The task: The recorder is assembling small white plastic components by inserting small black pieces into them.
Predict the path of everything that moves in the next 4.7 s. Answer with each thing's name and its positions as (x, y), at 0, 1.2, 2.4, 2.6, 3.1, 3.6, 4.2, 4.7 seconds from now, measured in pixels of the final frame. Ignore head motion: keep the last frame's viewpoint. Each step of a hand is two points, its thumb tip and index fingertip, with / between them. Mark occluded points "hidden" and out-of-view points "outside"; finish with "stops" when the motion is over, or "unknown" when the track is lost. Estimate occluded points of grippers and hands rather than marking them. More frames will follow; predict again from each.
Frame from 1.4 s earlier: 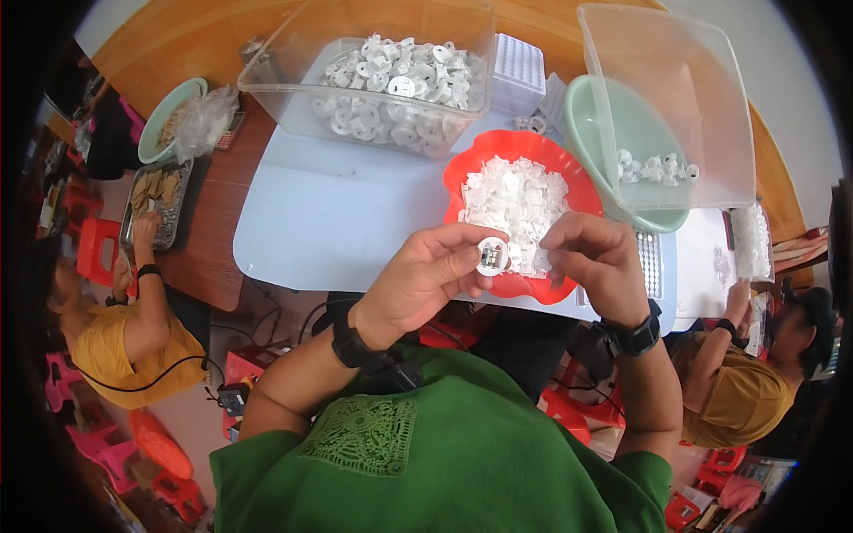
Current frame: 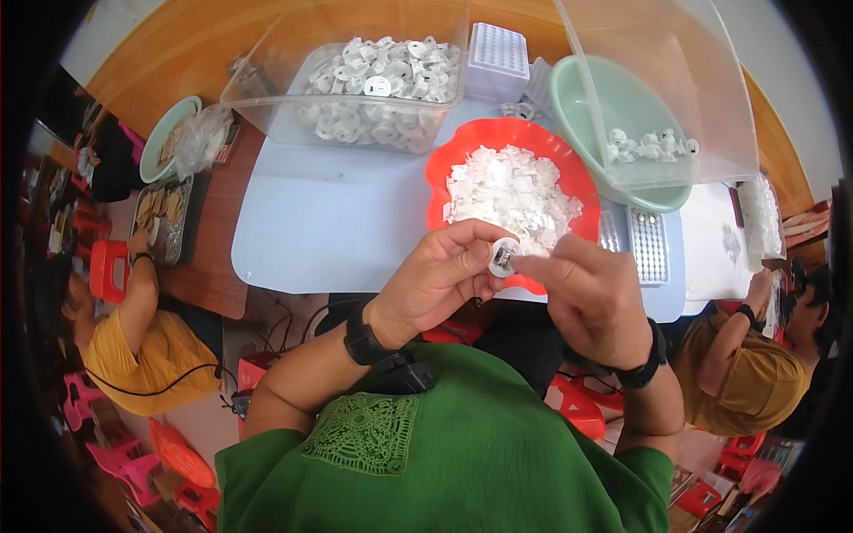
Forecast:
round white plastic housing: (504, 257) (510, 264) (513, 273) (512, 274) (514, 275) (514, 275) (515, 277) (513, 268)
small white plastic cover: (513, 261) (517, 265) (518, 276) (517, 277) (518, 276) (518, 277) (519, 280) hidden
left hand: (484, 246)/(509, 238) (487, 249)/(512, 243) (494, 263)/(517, 251) (494, 266)/(517, 253) (501, 267)/(519, 256) (500, 269)/(517, 258) (499, 272)/(518, 258) (498, 262)/(518, 249)
right hand: (553, 279)/(531, 262) (562, 288)/(540, 254) (535, 279)/(530, 269) (535, 278)/(527, 268) (536, 280)/(537, 274) (537, 282)/(542, 279) (539, 285)/(542, 282) (528, 271)/(541, 253)

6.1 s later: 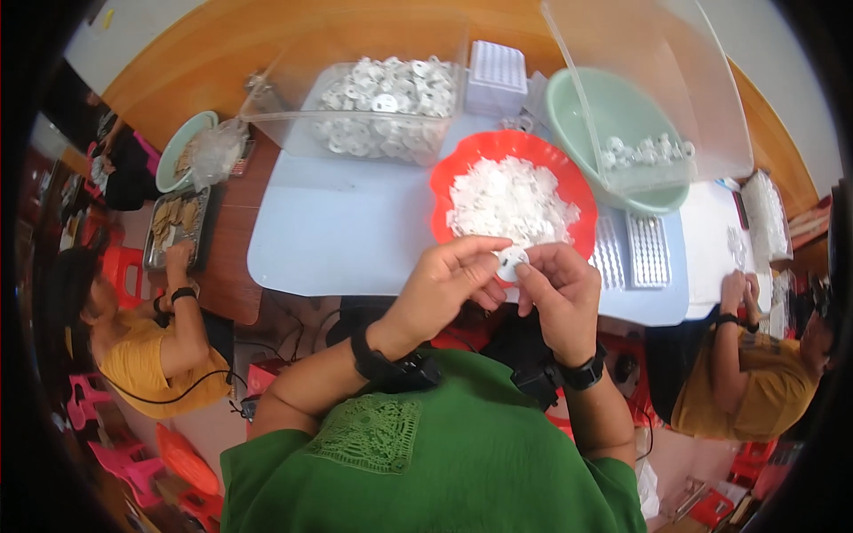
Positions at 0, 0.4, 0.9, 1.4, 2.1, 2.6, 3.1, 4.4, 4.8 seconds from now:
round white plastic housing: (512, 264) (505, 268) (503, 256) (507, 238) hidden hidden hidden hidden hidden
left hand: (491, 256)/(509, 246) (499, 271)/(510, 257) (499, 264)/(503, 247) (501, 236)/(504, 229) (319, 57)/(328, 51) (409, 224)/(421, 214) (416, 252)/(421, 242) (499, 280)/(519, 244) (498, 277)/(515, 240)
right hand: (524, 265)/(524, 262) (513, 274)/(515, 263) (513, 262)/(516, 259) (530, 257)/(532, 245) (649, 239)/(646, 228) (668, 163)/(665, 153) (658, 162)/(657, 157) (535, 291)/(531, 271) (523, 280)/(528, 266)

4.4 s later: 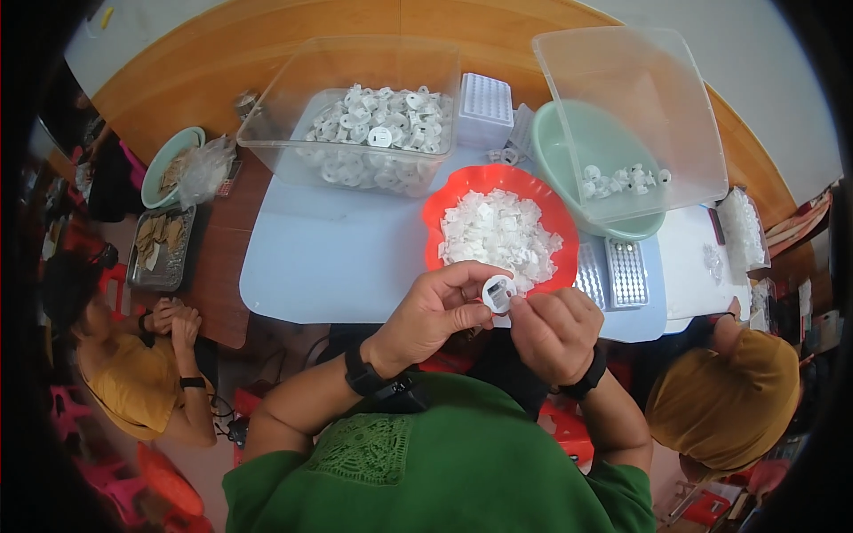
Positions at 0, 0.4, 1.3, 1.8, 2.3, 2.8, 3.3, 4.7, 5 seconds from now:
round white plastic housing: (498, 294) (494, 291) (501, 300) (494, 295) (457, 281) (475, 274) (482, 274) (493, 309) (495, 310)
left hand: (490, 310)/(507, 275) (488, 307)/(503, 272) (494, 311)/(508, 282) (487, 307)/(500, 280) (443, 287)/(465, 262) (457, 269)/(477, 258) (467, 270)/(484, 259) (484, 314)/(498, 294) (484, 314)/(500, 293)
right hand: (522, 318)/(519, 301) (510, 307)/(515, 295) (504, 293)/(520, 287) (511, 291)/(511, 282) (582, 264)/(582, 258) (642, 287)/(640, 283) (634, 252)/(632, 247) (505, 312)/(513, 311) (507, 313)/(511, 306)

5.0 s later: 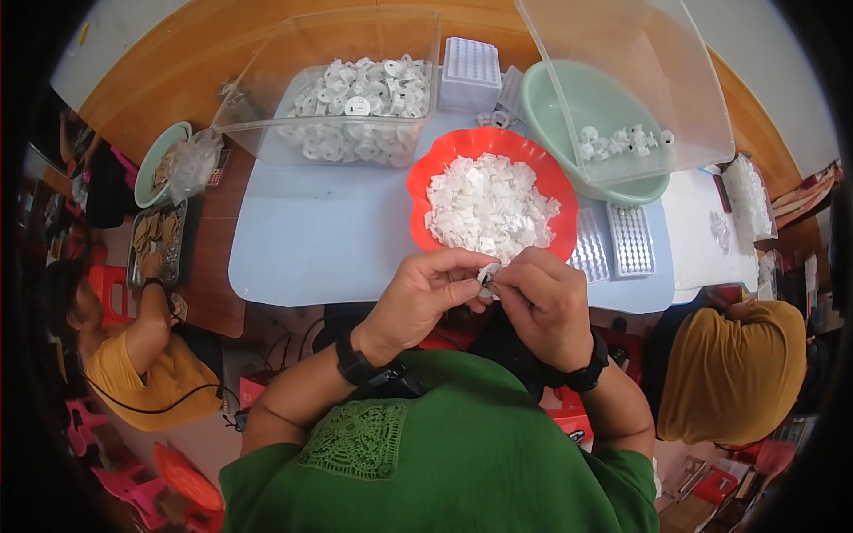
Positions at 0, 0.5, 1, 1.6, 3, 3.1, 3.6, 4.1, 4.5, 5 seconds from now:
round white plastic housing: (488, 281) (477, 262) (472, 245) (486, 250) (488, 285) (487, 288) (493, 293) (489, 286) (486, 288) (483, 295)
left hand: (476, 286)/(493, 263) (462, 265)/(481, 247) (454, 243)/(475, 231) (466, 249)/(486, 233) (480, 294)/(494, 272) (480, 295)/(495, 275) (480, 299)/(500, 280) (474, 287)/(494, 272) (473, 291)/(492, 275) (469, 296)/(485, 279)
right hand: (501, 284)/(504, 277) (607, 250)/(607, 242) (642, 216)/(638, 206) (660, 214)/(661, 212) (502, 288)/(505, 282) (503, 290)/(506, 284) (494, 294)/(505, 284) (498, 289)/(498, 285) (493, 289)/(497, 287) (491, 292)/(496, 285)

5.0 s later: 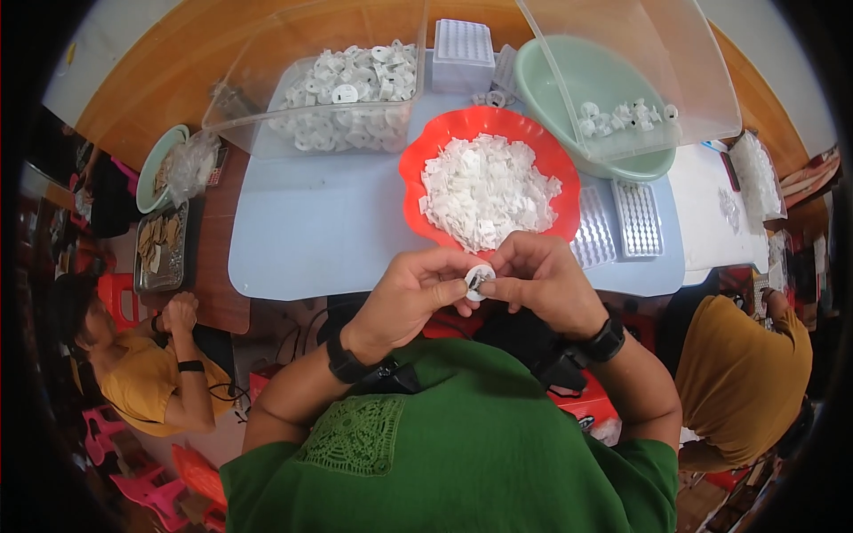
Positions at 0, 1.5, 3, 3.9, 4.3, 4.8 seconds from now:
round white plastic housing: (480, 282) (468, 240) (480, 251) (482, 258) (476, 248) (473, 252)
small white plastic cover: hidden (517, 231) (488, 253) (487, 261) hidden hidden
left hand: (464, 283)/(482, 265) (444, 240)/(471, 222) (459, 256)/(486, 232) (471, 265)/(492, 235) (470, 259)/(484, 235) (461, 260)/(477, 236)
right hand: (489, 279)/(494, 271) (527, 226)/(520, 225) (505, 255)/(500, 244) (502, 260)/(496, 249) (488, 256)/(497, 246) (482, 258)/(497, 262)

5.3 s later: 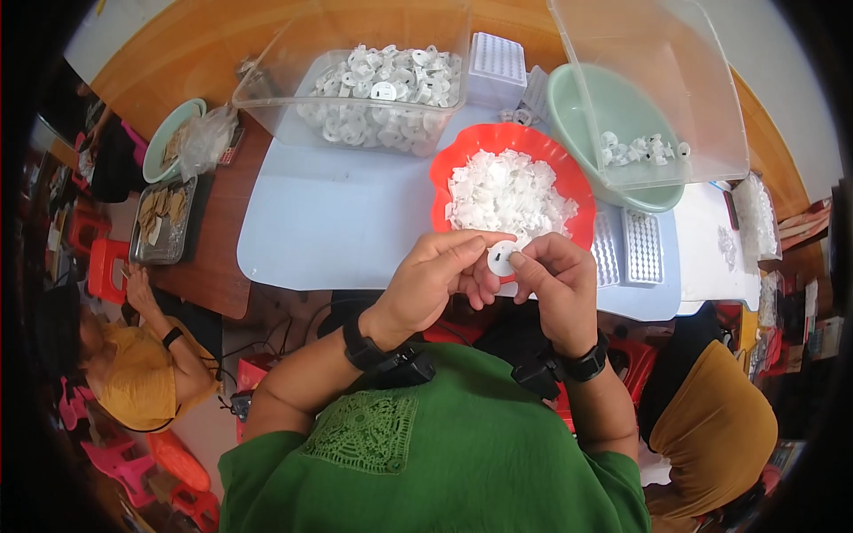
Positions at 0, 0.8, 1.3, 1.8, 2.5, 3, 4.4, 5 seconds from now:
round white plastic housing: (504, 259) (479, 223) hidden hidden hidden hidden hidden hidden
round white plastic housing: hidden hidden hidden hidden hidden (573, 229) (517, 266) (526, 251)
left hand: (478, 242)/(509, 244) (471, 212)/(484, 207) (426, 139)/(449, 135) (437, 205)/(457, 203) (425, 218)/(447, 218) (511, 256)/(525, 205) (509, 259)/(520, 250) (517, 242)/(527, 238)
right hand: (516, 258)/(520, 266) (520, 240)/(525, 247) (632, 146)/(625, 139) (615, 150)/(616, 147) (616, 131)/(612, 129) (583, 219)/(568, 204) (567, 255)/(567, 247) (643, 225)/(641, 222)

